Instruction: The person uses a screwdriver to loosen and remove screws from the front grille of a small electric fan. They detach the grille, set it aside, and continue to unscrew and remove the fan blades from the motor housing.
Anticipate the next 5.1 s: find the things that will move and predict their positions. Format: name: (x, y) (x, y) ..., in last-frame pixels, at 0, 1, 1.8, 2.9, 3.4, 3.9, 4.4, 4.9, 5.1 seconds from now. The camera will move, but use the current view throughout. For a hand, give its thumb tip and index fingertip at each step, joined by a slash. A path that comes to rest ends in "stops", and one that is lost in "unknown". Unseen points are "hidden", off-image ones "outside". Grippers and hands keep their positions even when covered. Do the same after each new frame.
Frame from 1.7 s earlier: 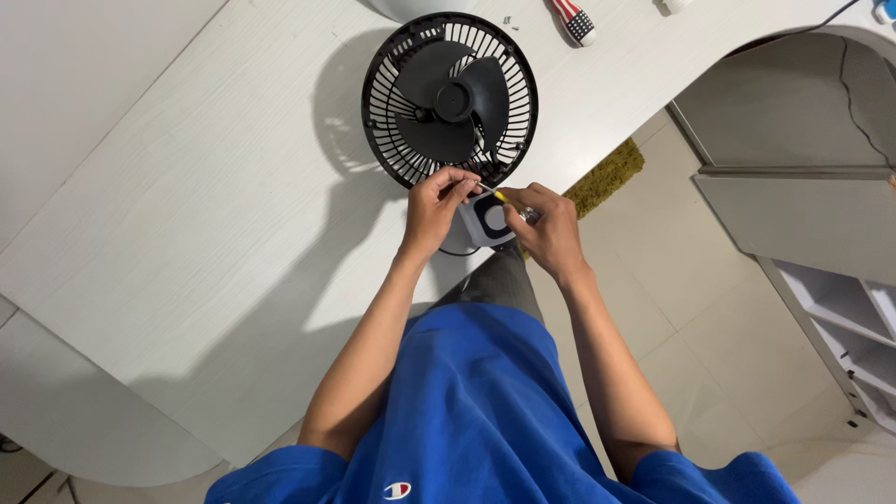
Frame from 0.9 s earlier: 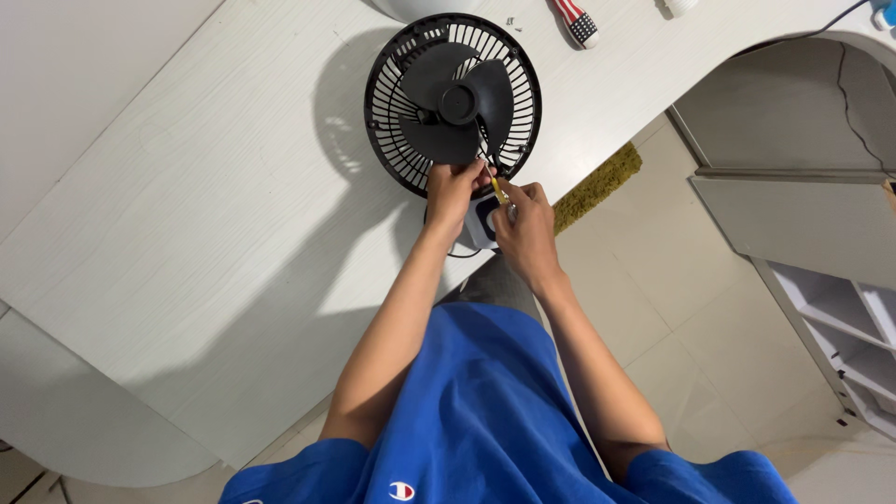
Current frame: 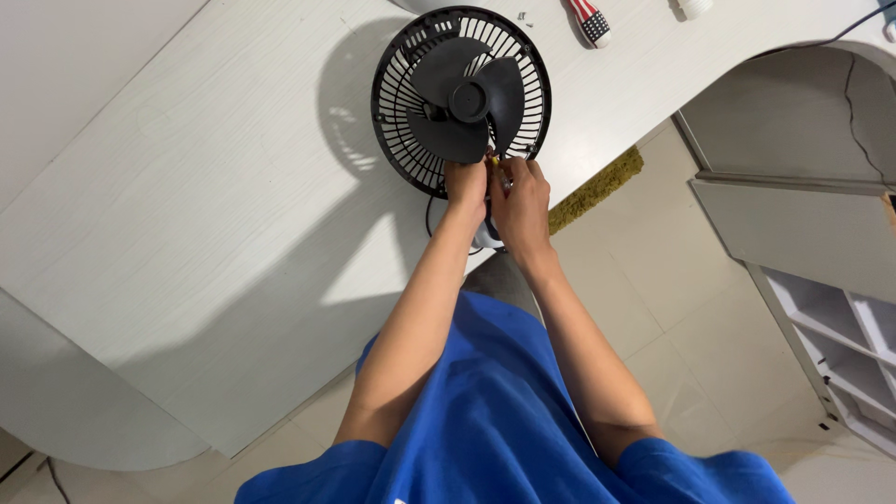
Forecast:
small yellow screwdriver: (497, 165) (495, 171) (502, 168) (512, 161) (515, 148) (516, 142) (521, 152) stops
left hand: (482, 142)/(486, 146) (482, 134)/(481, 129) (482, 139)/(481, 130) (485, 108)/(500, 76) (482, 103)/(491, 69) stops
right hand: (496, 170)/(501, 164) (485, 167)/(489, 157) (490, 161)/(495, 156) (499, 153)/(506, 141) (506, 147)/(509, 131) (504, 143)/(509, 119) stops

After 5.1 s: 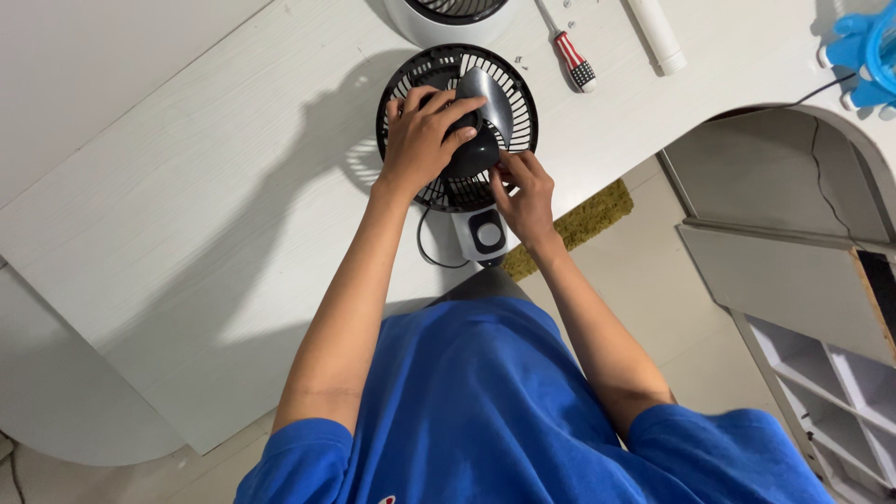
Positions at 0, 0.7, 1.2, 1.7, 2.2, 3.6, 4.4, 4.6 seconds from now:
left hand: (473, 132)/(479, 102) (473, 134)/(479, 103) (472, 135)/(482, 103) (477, 134)/(487, 104) (479, 138)/(494, 110) (475, 140)/(489, 116) (476, 150)/(491, 126) (478, 150)/(493, 124)

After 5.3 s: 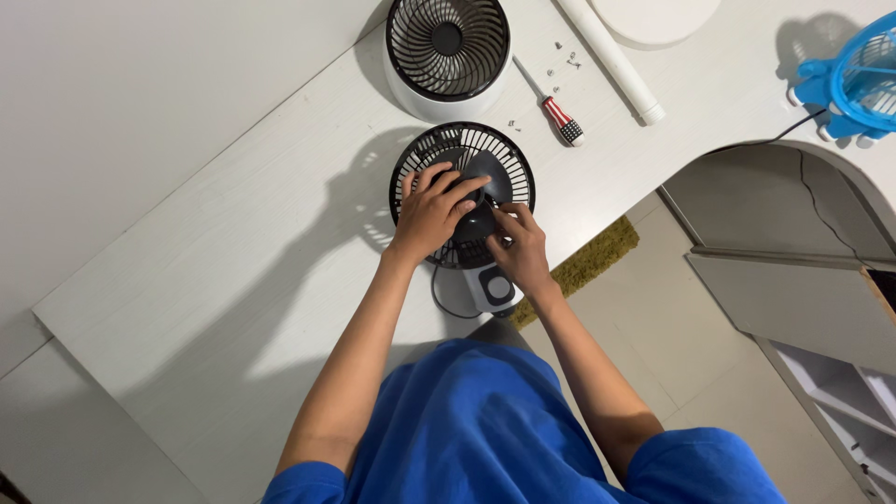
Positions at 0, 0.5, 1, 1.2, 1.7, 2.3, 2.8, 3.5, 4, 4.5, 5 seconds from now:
small yellow screwdriver: (498, 224) (501, 223) (499, 218) (498, 223) (496, 214) (495, 212) (490, 207) (491, 211) hidden hidden hidden

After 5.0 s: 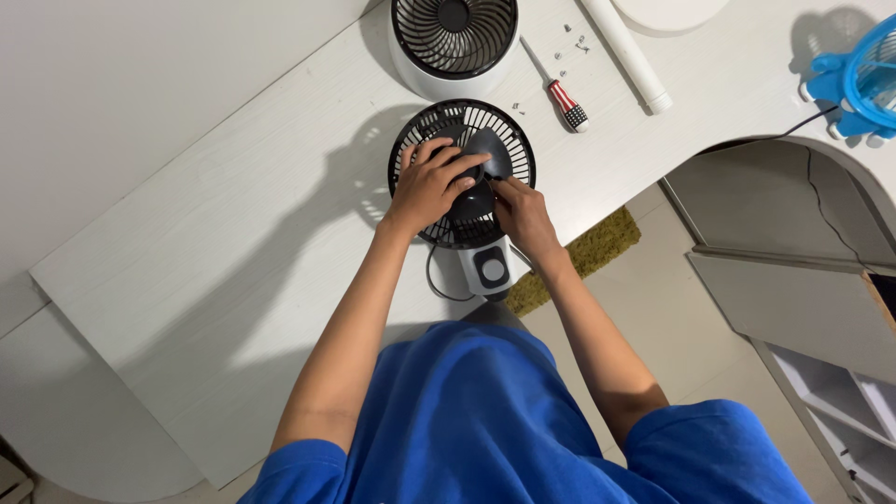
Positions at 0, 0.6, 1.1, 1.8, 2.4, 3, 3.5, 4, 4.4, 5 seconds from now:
left hand: (475, 183)/(485, 159) (475, 182)/(485, 157) (473, 180)/(482, 156) (473, 180)/(483, 157) (473, 179)/(483, 156) (473, 181)/(482, 156) (474, 180)/(484, 155) (473, 184)/(451, 119) (472, 185)/(450, 125) (473, 186)/(454, 131)

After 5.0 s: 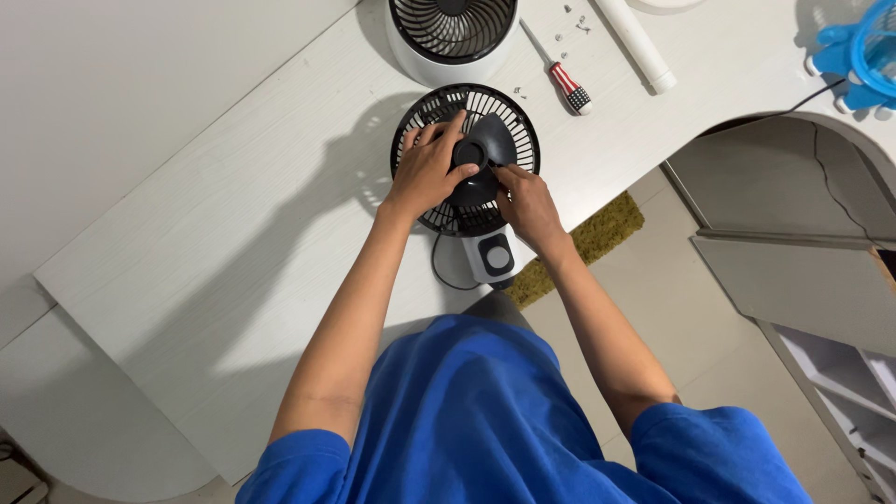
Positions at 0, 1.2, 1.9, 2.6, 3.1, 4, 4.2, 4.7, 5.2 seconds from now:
small black clip fan with exposed blades: (469, 171) (474, 160) (470, 139) stops
small yellow screwdriver: hidden (519, 206) (557, 207) (558, 84) (543, 68) (605, 123) (595, 145) (529, 228) (489, 234)
tiny metal screw: (524, 95) (524, 95) (524, 95) (524, 95) (534, 110) (555, 141) (545, 161) (502, 188) (465, 211)
left hand: (480, 169)/(460, 112) (472, 159)/(466, 114) (534, 191)/(545, 165) (552, 100)/(541, 61) (559, 96)/(548, 56) (572, 119)/(573, 110) (554, 144)/(553, 142) (482, 205)/(484, 208) (462, 208)/(464, 211)
right hand: (501, 192)/(493, 171) (524, 208)/(534, 207) (573, 226)/(565, 218) (544, 93)/(548, 94) (539, 73)/(542, 67) (580, 125)/(570, 134) (570, 145)/(558, 155) (513, 235)/(511, 237) (496, 247)/(496, 240)

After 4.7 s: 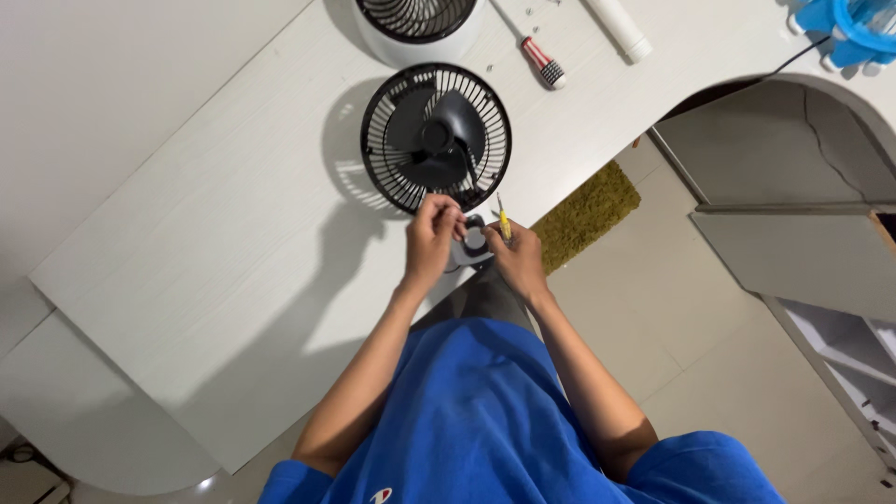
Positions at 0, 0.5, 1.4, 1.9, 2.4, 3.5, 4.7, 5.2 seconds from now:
small black clip fan with exposed blades: (438, 148) (438, 148) (438, 148) (438, 148) (438, 148) (438, 148) (438, 153) (407, 166)
small yellow screwdriver: (504, 224) (465, 233) (466, 237) (471, 225) (470, 222) (469, 202) (510, 178) (496, 175)
tiny metal screw: (479, 182) (445, 207) (445, 220) (455, 201) (456, 197) hidden hidden hidden
left hand: (454, 207)/(456, 209) (438, 209)/(441, 210) (439, 216)/(442, 219) (451, 196)/(456, 199) (450, 195)/(458, 195) (430, 194)/(435, 190) (406, 203)/(394, 186) (379, 218)/(371, 201)
right hand: (488, 232)/(487, 234) (472, 246)/(473, 237) (473, 251)/(469, 232) (472, 235)/(475, 223) (471, 232)/(469, 220) (470, 210)/(474, 199) (508, 187)/(504, 200) (497, 181)/(480, 189)

